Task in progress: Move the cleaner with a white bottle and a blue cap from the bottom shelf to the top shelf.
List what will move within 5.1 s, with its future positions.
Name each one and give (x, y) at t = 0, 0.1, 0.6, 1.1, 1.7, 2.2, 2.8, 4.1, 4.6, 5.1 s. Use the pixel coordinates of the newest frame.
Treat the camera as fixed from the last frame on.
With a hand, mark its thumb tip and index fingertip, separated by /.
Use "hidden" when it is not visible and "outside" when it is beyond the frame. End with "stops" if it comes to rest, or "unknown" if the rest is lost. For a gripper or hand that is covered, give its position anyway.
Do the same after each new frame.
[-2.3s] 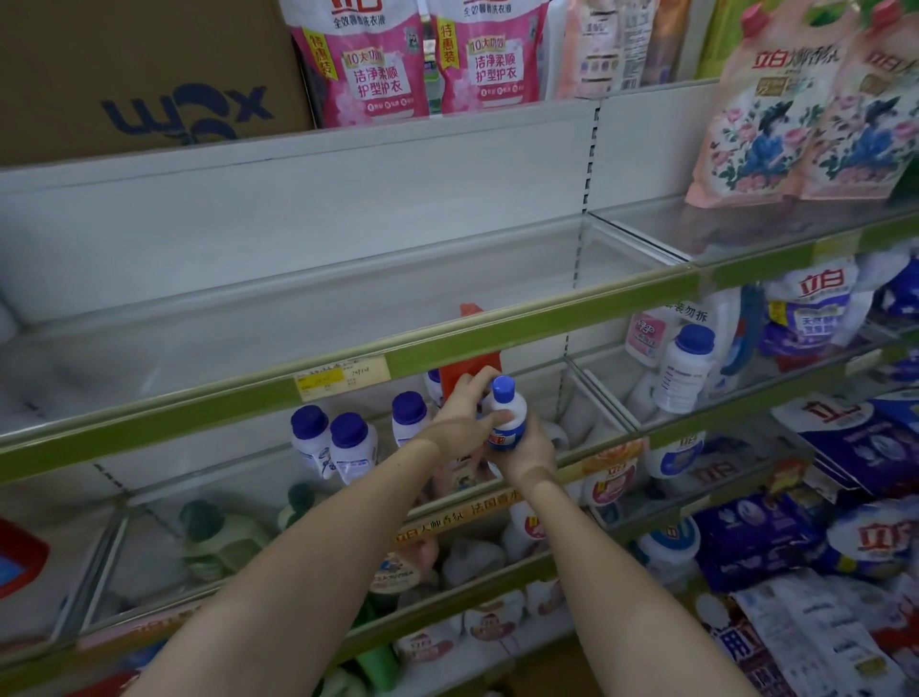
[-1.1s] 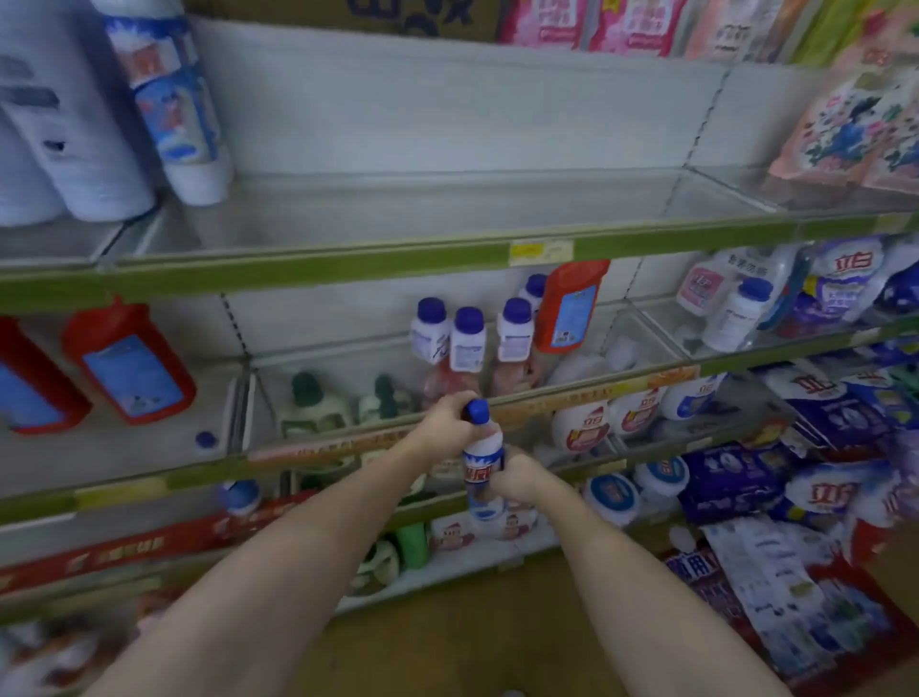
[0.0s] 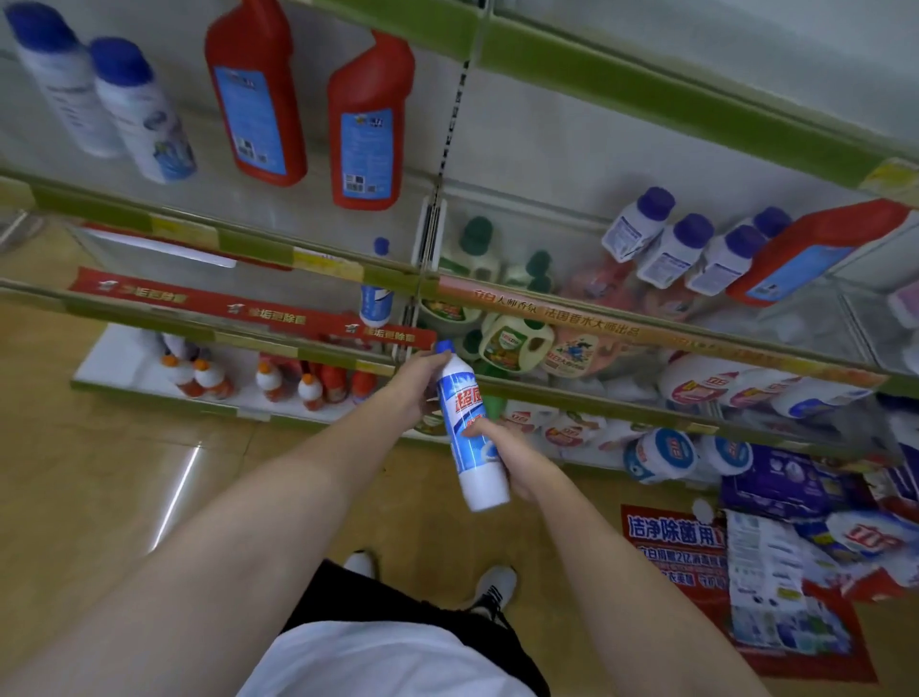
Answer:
tall white cleaner bottle with blue cap: (471, 428) (467, 432) (451, 435) (460, 409) (587, 134) outside outside outside outside outside
left hand: (453, 358)/(451, 360) (455, 362)/(451, 362) (450, 360)/(450, 370) (478, 327)/(470, 331) outside outside outside outside outside (619, 103)/(605, 117)
right hand: (460, 438)/(461, 435) (458, 441)/(451, 444) (416, 467)/(445, 441) (425, 447)/(464, 408) (514, 190)/(585, 129) outside outside outside outside (671, 173)/(673, 177)

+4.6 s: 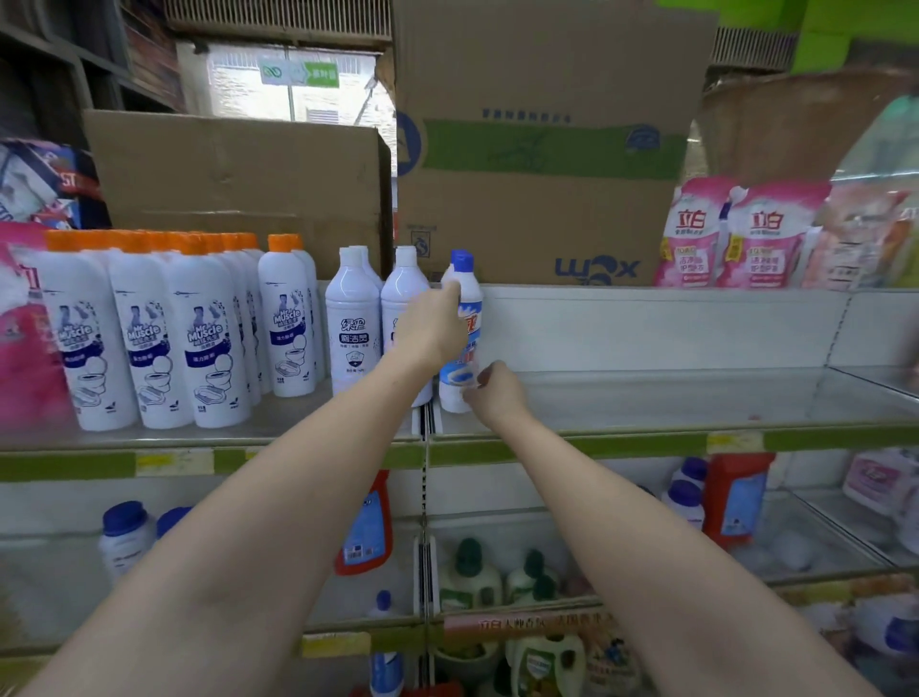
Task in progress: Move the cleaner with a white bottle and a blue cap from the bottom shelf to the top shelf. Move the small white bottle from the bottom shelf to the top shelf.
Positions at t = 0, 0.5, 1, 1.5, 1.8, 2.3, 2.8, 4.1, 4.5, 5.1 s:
small white bottle with purple cap: (637, 520) (637, 520) (637, 520) (637, 520) (638, 519) (639, 534) (625, 551) (591, 595) (562, 597) (553, 592)
left hand: (449, 320)/(451, 308) (522, 467)/(517, 477) (587, 570)/(585, 571) (623, 538)/(625, 544) (626, 525)/(633, 526) (618, 532)/(620, 532) (607, 541)/(606, 542) (538, 586)/(536, 586) (514, 597)/(512, 592) (509, 578)/(512, 580)
right hand: (473, 392)/(481, 383) (580, 489)/(584, 490) (644, 590)/(647, 585) (667, 540)/(667, 535) (653, 515)/(655, 499) (630, 516)/(635, 503) (620, 535)/(628, 534) (570, 536)/(575, 557) (557, 541)/(566, 564) (535, 550)/(548, 555)

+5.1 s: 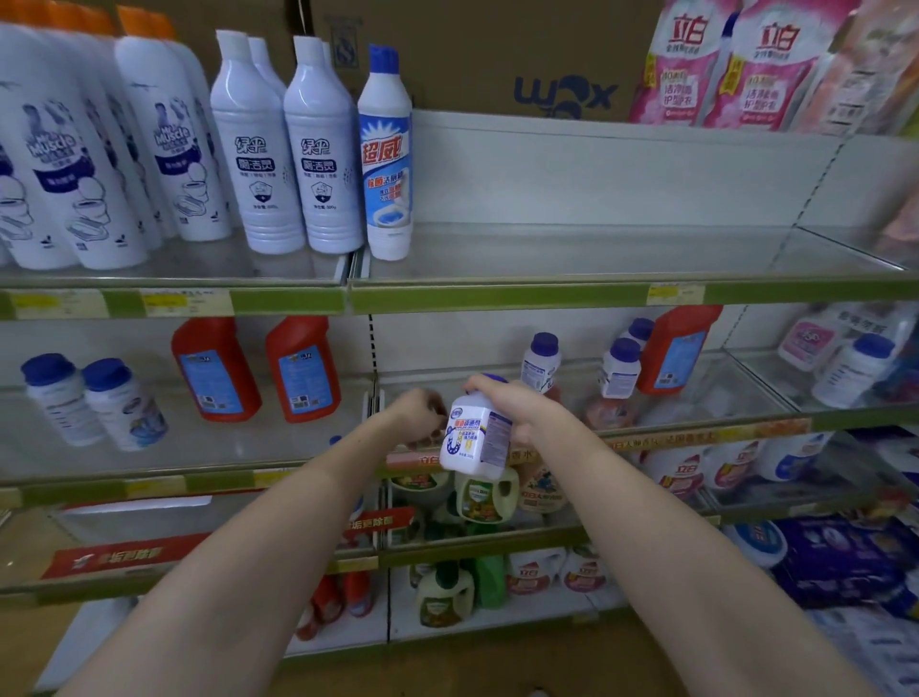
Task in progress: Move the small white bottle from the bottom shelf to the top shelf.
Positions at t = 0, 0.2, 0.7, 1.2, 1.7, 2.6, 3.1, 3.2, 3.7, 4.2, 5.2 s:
small white bottle with purple cap: (478, 430) (479, 392) (475, 283) (502, 221) (500, 219) (487, 213) (440, 202) (440, 201) (448, 207) (440, 190) (440, 190)
left hand: (439, 419)/(443, 421) (438, 390)/(442, 394) (415, 275)/(418, 275) (437, 200)/(445, 208) (468, 208)/(471, 205) (507, 188)/(505, 156) (436, 165)/(446, 152) (438, 163)/(449, 147) (458, 179)/(472, 151) (549, 228)/(547, 228) (525, 384)/(525, 386)
right hand: (461, 392)/(474, 397) (461, 353)/(474, 358) (452, 240)/(459, 244) (484, 172)/(502, 177) (472, 194)/(489, 191) (531, 191)/(524, 180) (492, 192)/(489, 186) (486, 194)/(483, 187) (485, 198)/(484, 191) (586, 230)/(585, 226) (560, 384)/(564, 377)

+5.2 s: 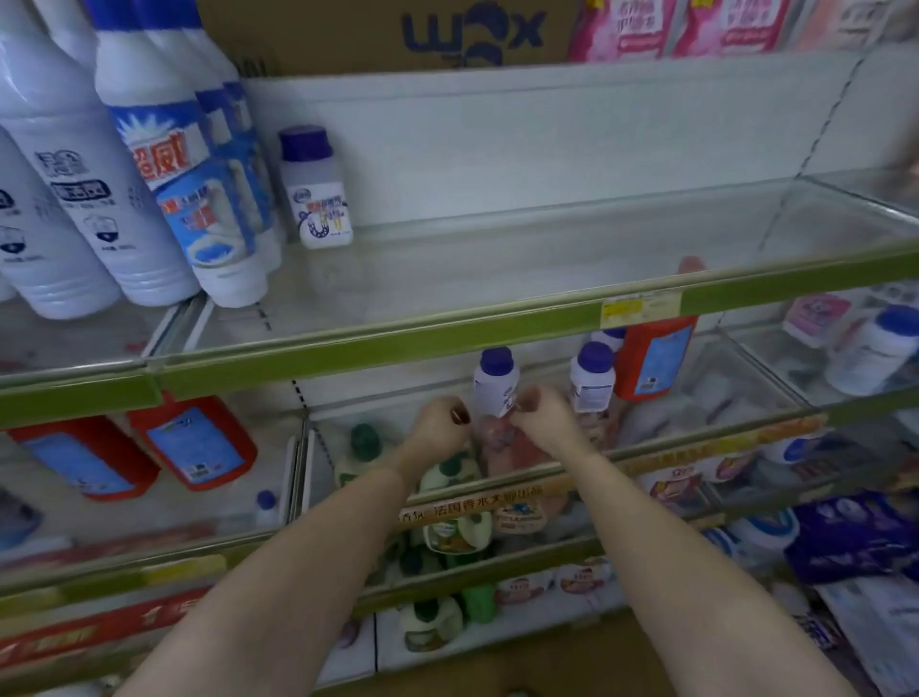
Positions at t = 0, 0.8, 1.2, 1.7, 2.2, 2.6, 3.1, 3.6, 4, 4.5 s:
small white bottle with purple cap: (495, 382) (489, 392) (466, 415) (457, 468) (508, 639) (558, 675) (591, 645) (576, 555) (515, 365) (399, 242)
left hand: (467, 425)/(468, 426) (469, 421)/(468, 420) (436, 452)/(433, 447) (415, 502)/(413, 493) (460, 625)/(459, 621) (484, 645)/(486, 642) (535, 629)/(534, 626) (517, 551)/(519, 550) (443, 374)/(449, 384) (291, 251)/(305, 254)
right hand: (512, 418)/(517, 407) (499, 410)/(495, 395) (450, 431)/(459, 402) (440, 441)/(441, 458) (495, 599)/(485, 617) (560, 628)/(526, 653) (580, 624)/(579, 610) (567, 544)/(557, 532) (523, 350)/(496, 333) (385, 208)/(411, 188)

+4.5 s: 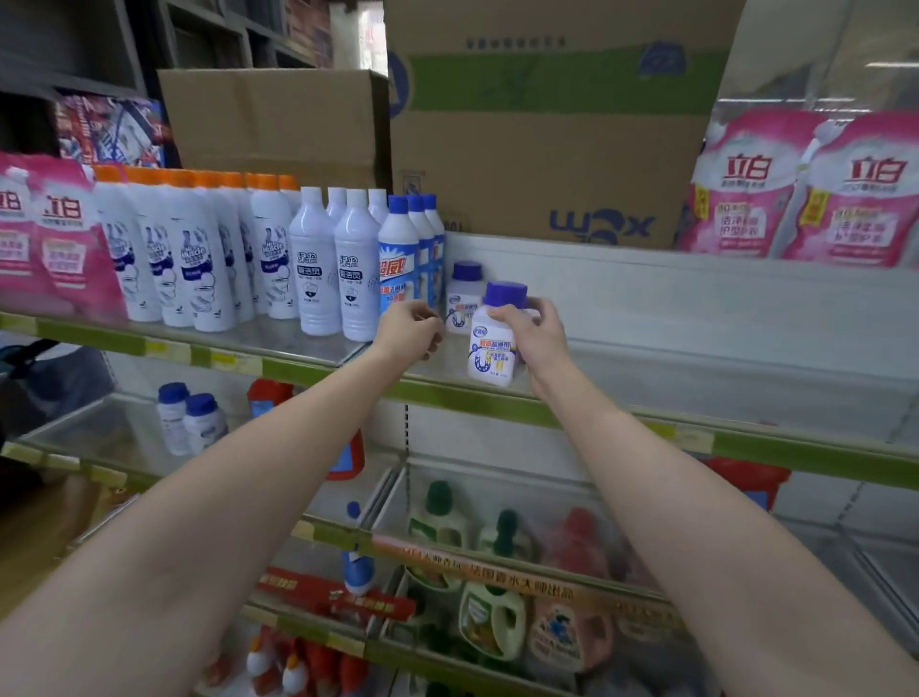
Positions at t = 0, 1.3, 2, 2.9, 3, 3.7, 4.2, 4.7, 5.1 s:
small white bottle with purple cap: (497, 336) (454, 311) stops
small white bottle with purple cap: (658, 501) (658, 501) (658, 501) (658, 501) (658, 501) (658, 501) (657, 511) (633, 525) (619, 643)
left hand: (433, 325)/(440, 328) (413, 317)/(415, 324) (425, 321)/(430, 324) (606, 493)/(605, 500) (618, 517)/(620, 525) (651, 529)/(649, 523) (658, 534)/(649, 500) (650, 537)/(620, 516) (610, 626)/(617, 636)
right hand: (489, 313)/(512, 307) (461, 322)/(467, 315) (481, 331)/(478, 325) (655, 534)/(651, 529) (669, 557)/(662, 552) (691, 562)/(691, 555) (677, 557)/(677, 555) (662, 576)/(661, 565) (658, 673)/(659, 664)

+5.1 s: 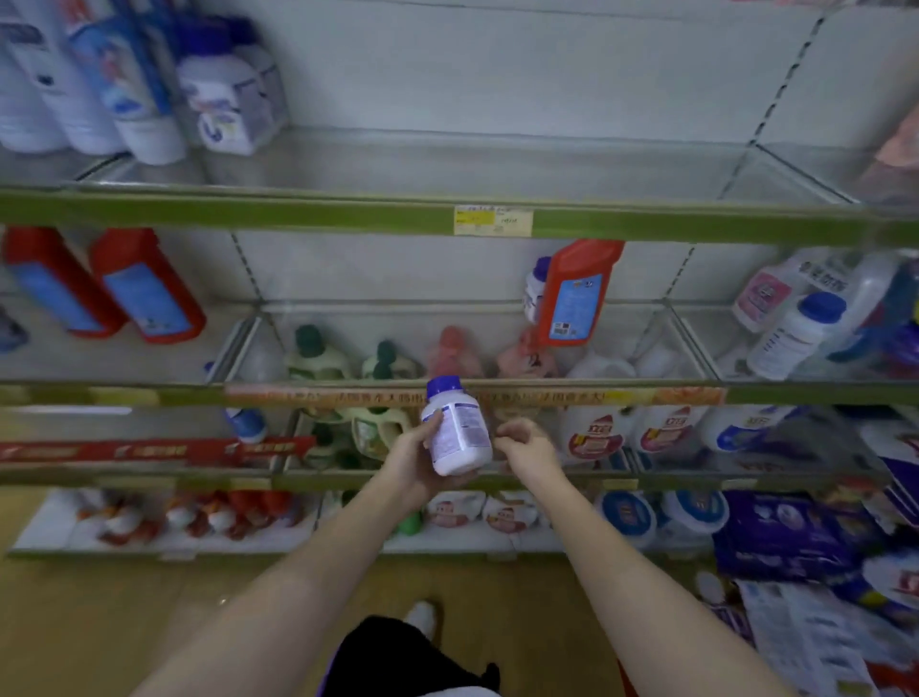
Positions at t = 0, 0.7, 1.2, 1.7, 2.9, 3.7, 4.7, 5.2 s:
small white bottle with purple cap: (455, 427) (321, 574) (207, 628) (173, 637) (163, 623) outside (240, 81) (292, 91)
left hand: (447, 415)/(460, 422) (326, 542)/(357, 548) (249, 575)/(271, 591) (222, 571)/(248, 600) (219, 583)/(250, 580) (57, 249)/(114, 268) (277, 10)/(264, 44) (329, 66)/(299, 45)
right hand: (496, 441)/(496, 434) (389, 542)/(385, 540) (307, 591)/(312, 584) (268, 599)/(266, 596) (278, 590)/(272, 590) (205, 294)/(188, 294) (328, 113)/(322, 108) (355, 123)/(352, 119)

